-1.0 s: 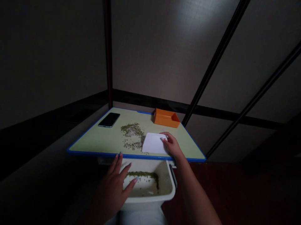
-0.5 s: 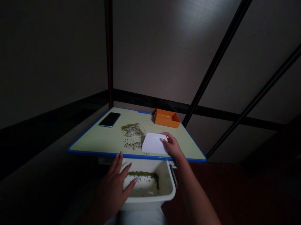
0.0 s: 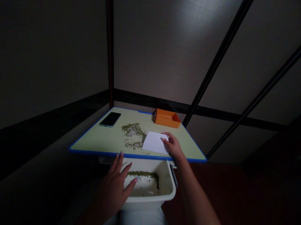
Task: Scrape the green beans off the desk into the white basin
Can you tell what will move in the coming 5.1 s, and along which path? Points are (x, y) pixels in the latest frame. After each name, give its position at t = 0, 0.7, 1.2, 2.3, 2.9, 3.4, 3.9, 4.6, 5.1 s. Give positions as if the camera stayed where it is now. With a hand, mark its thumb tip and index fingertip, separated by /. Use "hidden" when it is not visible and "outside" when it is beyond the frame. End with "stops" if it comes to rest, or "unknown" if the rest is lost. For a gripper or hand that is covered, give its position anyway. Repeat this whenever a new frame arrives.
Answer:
white plastic scraper: (156, 142) (155, 143) (156, 143) (156, 143) (153, 145) (153, 146) (154, 144) (158, 141) (162, 138)
right hand: (162, 139)/(162, 135) (162, 139)/(161, 136) (162, 139)/(161, 136) (162, 139)/(161, 136) (159, 142)/(158, 137) (159, 143)/(157, 137) (161, 140)/(160, 136) (167, 137)/(165, 134) (171, 135)/(170, 133)

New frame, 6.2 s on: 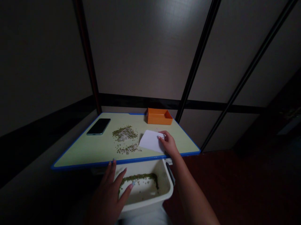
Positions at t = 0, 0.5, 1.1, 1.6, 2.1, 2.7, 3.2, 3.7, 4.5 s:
right hand: (159, 137)/(159, 134) (162, 135)/(163, 133) (158, 138)/(161, 137) (159, 138)/(156, 135) (159, 138)/(155, 138) (157, 141)/(154, 138) stops

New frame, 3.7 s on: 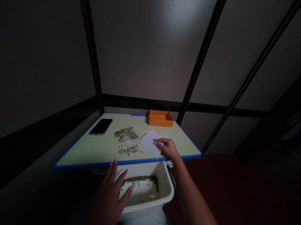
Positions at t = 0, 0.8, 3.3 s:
white plastic scraper: (152, 142) (152, 143) (155, 136)
right hand: (155, 143)/(153, 141) (156, 142)/(154, 140) (162, 136)/(159, 131)

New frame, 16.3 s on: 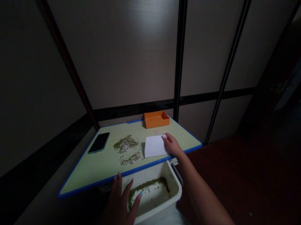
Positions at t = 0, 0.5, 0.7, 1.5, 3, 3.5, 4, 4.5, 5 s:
white plastic scraper: (156, 146) (154, 151) (154, 150) (157, 146) (156, 144) (155, 145) (154, 144) (154, 144) (163, 137)
left hand: (132, 196)/(132, 182) (134, 196)/(133, 182) (134, 195)/(132, 182) (136, 196)/(133, 182) (136, 195)/(133, 180) (137, 193)/(133, 180) stops
right hand: (163, 136)/(163, 140) (159, 140)/(161, 143) (159, 141)/(162, 143) (163, 136)/(164, 140) (163, 136)/(164, 138) (160, 137)/(162, 140) (159, 137)/(161, 139) (161, 137)/(162, 139) (170, 132)/(170, 135)

